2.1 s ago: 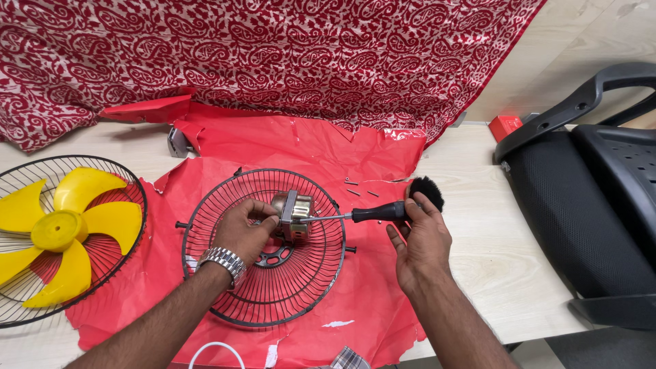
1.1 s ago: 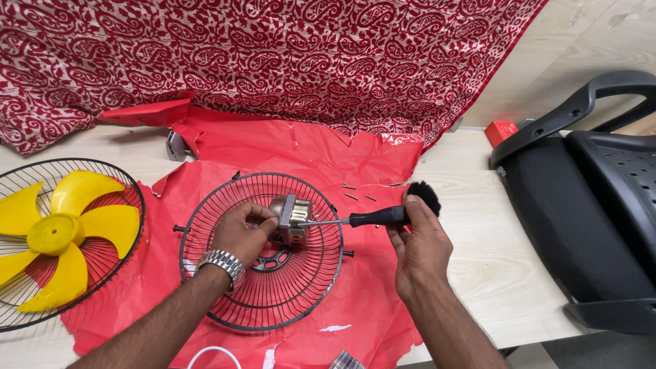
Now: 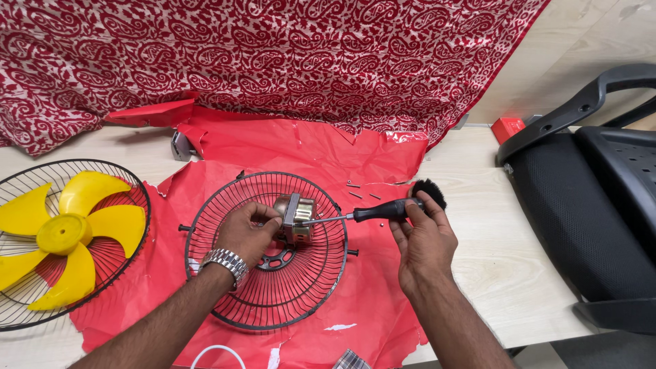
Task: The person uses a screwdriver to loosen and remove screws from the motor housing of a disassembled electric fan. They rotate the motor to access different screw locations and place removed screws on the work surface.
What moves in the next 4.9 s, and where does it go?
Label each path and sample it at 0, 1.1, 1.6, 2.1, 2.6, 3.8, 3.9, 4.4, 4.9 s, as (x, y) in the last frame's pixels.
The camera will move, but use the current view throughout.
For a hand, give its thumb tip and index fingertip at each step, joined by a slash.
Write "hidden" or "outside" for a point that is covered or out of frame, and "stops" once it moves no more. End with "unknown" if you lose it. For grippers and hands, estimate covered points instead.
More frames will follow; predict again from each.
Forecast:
black-handled screwdriver: (361, 214) (360, 218) (361, 218) (365, 224) (366, 226) (367, 226) (366, 225) (367, 230) (367, 241)
right hand: (411, 203)/(417, 193) (412, 203)/(412, 198) (416, 204)/(416, 196) (417, 215)/(417, 212) (418, 215)/(420, 212) (423, 213)/(421, 213) (423, 213)/(419, 210) (422, 221)/(420, 211) (423, 229)/(408, 229)

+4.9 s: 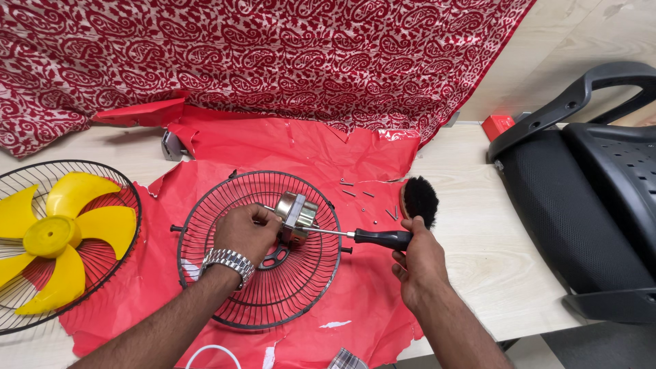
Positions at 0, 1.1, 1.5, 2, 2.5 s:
black-handled screwdriver: (361, 236) (365, 222) (365, 219) (364, 223) (362, 226)
right hand: (416, 223)/(401, 223) (418, 212)/(416, 208) (416, 206)/(419, 202) (420, 215)/(416, 208) (414, 217)/(410, 218)

